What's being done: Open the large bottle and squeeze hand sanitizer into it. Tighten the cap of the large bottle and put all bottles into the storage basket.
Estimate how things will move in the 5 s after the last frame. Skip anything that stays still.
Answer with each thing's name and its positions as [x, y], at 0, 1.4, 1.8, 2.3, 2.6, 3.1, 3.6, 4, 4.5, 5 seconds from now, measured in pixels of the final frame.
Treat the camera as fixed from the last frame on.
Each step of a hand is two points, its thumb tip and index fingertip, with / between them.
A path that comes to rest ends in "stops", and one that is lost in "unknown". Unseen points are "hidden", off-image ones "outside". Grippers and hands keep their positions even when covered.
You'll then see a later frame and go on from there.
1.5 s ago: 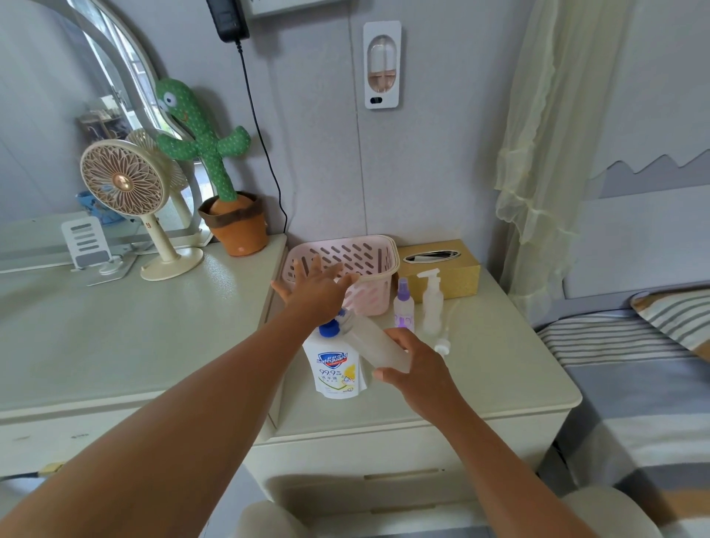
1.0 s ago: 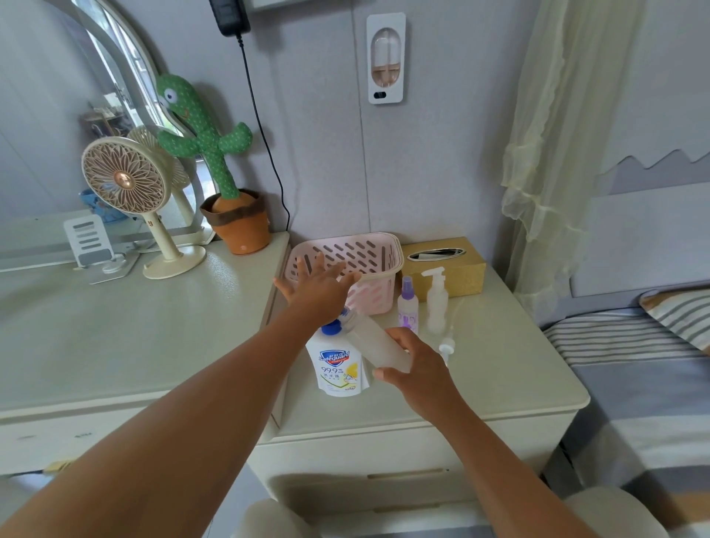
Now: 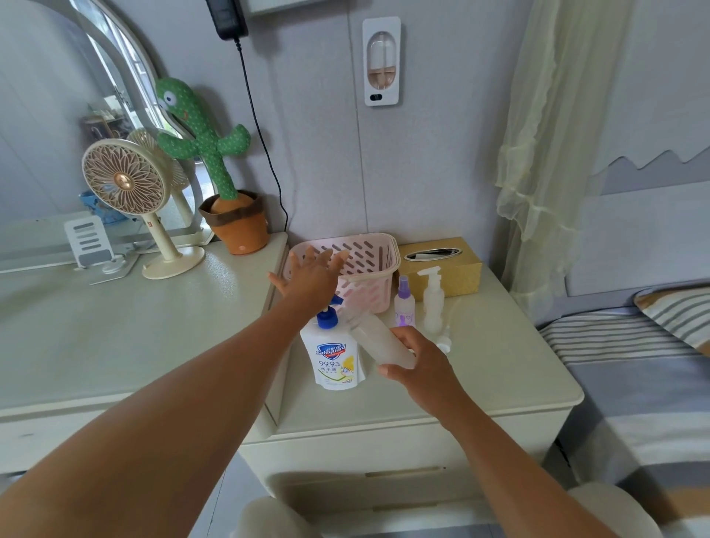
large translucent bottle: [380, 341] [423, 338] [408, 354] [406, 352] [407, 353] [406, 356] stops
white pump cap with tube: [444, 344] [444, 344] [444, 344] [444, 344] [450, 360] [451, 342] [461, 257] [453, 254] [414, 299] [406, 316]
left hand: [340, 257]/[331, 248] [432, 314]/[418, 308] [414, 336]/[399, 328] [414, 342]/[406, 322] [416, 344]/[407, 320] [415, 347]/[407, 323] [418, 349]/[407, 324] [417, 349]/[407, 325] [421, 350]/[413, 330] [421, 347]/[412, 328]
right hand: [380, 363]/[386, 334] [436, 359]/[455, 322] [464, 366]/[460, 341] [464, 355]/[437, 331] [460, 350]/[438, 341] [457, 339]/[445, 333] [460, 265]/[453, 259] [453, 258]/[445, 253] [409, 304]/[405, 295] [399, 324]/[403, 316]

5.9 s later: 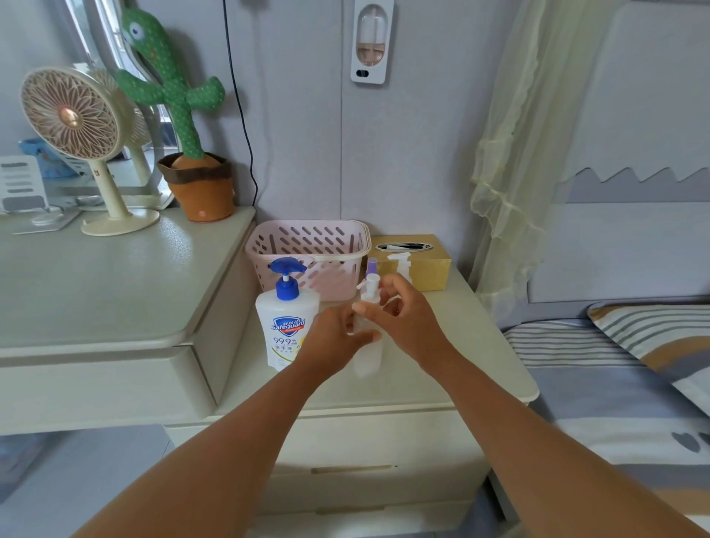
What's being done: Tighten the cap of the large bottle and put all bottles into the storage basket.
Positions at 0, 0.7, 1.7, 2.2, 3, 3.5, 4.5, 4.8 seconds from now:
white hand sanitizer bottle with blue pump: [288, 325] [288, 325] [288, 325] [288, 325] [288, 325] [288, 325] [289, 309] [284, 250]
large translucent bottle: [367, 345] [362, 343] [360, 344] [361, 343] [364, 345] [361, 344] [352, 326] [335, 272]
white pump cap with tube: [371, 293] [364, 294] [361, 294] [362, 292] [365, 294] [364, 294] [355, 278] [344, 224]
left hand: [380, 329]/[375, 312] [374, 328]/[370, 309] [373, 328]/[368, 309] [374, 329]/[368, 308] [375, 334]/[354, 303] [322, 298]/[319, 287] [284, 252]/[304, 255] [284, 191]/[288, 187]
right hand: [358, 301]/[368, 289] [356, 299]/[356, 293] [351, 304]/[353, 295] [353, 302]/[360, 298] [360, 302]/[371, 276] [353, 294]/[363, 271] [355, 264]/[360, 273] [343, 208]/[350, 215]

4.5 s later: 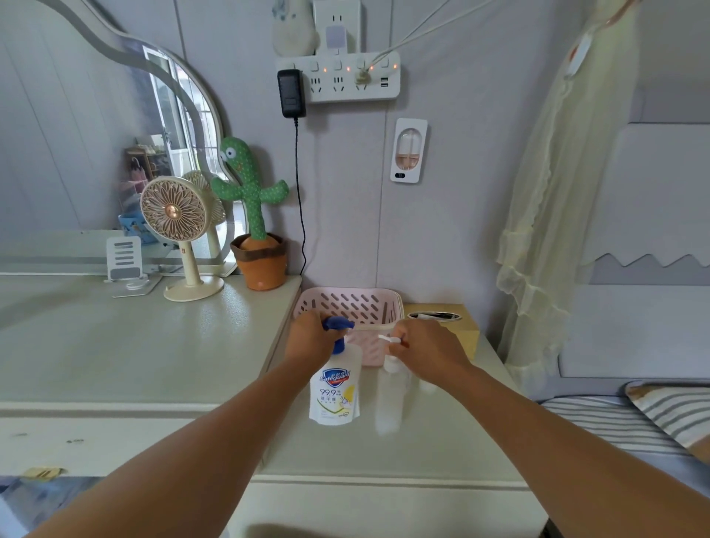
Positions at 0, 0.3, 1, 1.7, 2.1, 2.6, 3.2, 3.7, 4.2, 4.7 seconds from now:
white hand sanitizer bottle with blue pump: [335, 379] [334, 325] [327, 259] [330, 287] [328, 293] stops
large translucent bottle: [389, 399] [377, 351] [364, 285] [348, 306] stops
white pump cap with tube: [393, 354] [385, 308] [371, 254] [350, 285] stops
small purple spray bottle: [401, 348] [401, 348] [401, 348] [401, 348] [401, 348] [401, 348] [401, 348] [409, 357] [406, 361] [396, 344]
small white pump bottle: [428, 384] [428, 384] [428, 384] [428, 384] [428, 384] [428, 384] [428, 384] [434, 354] [432, 360] [419, 349]
left hand: [333, 328]/[349, 331] [336, 279]/[342, 279] [324, 226]/[323, 228] [319, 266]/[325, 260] [320, 281]/[323, 269] [323, 281]/[315, 274] [379, 315]/[371, 307] [414, 338]/[407, 325] [406, 338]/[403, 334] [389, 322]/[389, 320]
right hand: [393, 342]/[396, 350] [384, 295]/[390, 302] [369, 244]/[374, 250] [349, 280]/[350, 285] [350, 280]/[347, 285] [371, 282]/[365, 275] [432, 307]/[426, 306] [435, 342]/[433, 315] [429, 338]/[429, 333] [420, 322]/[424, 326]

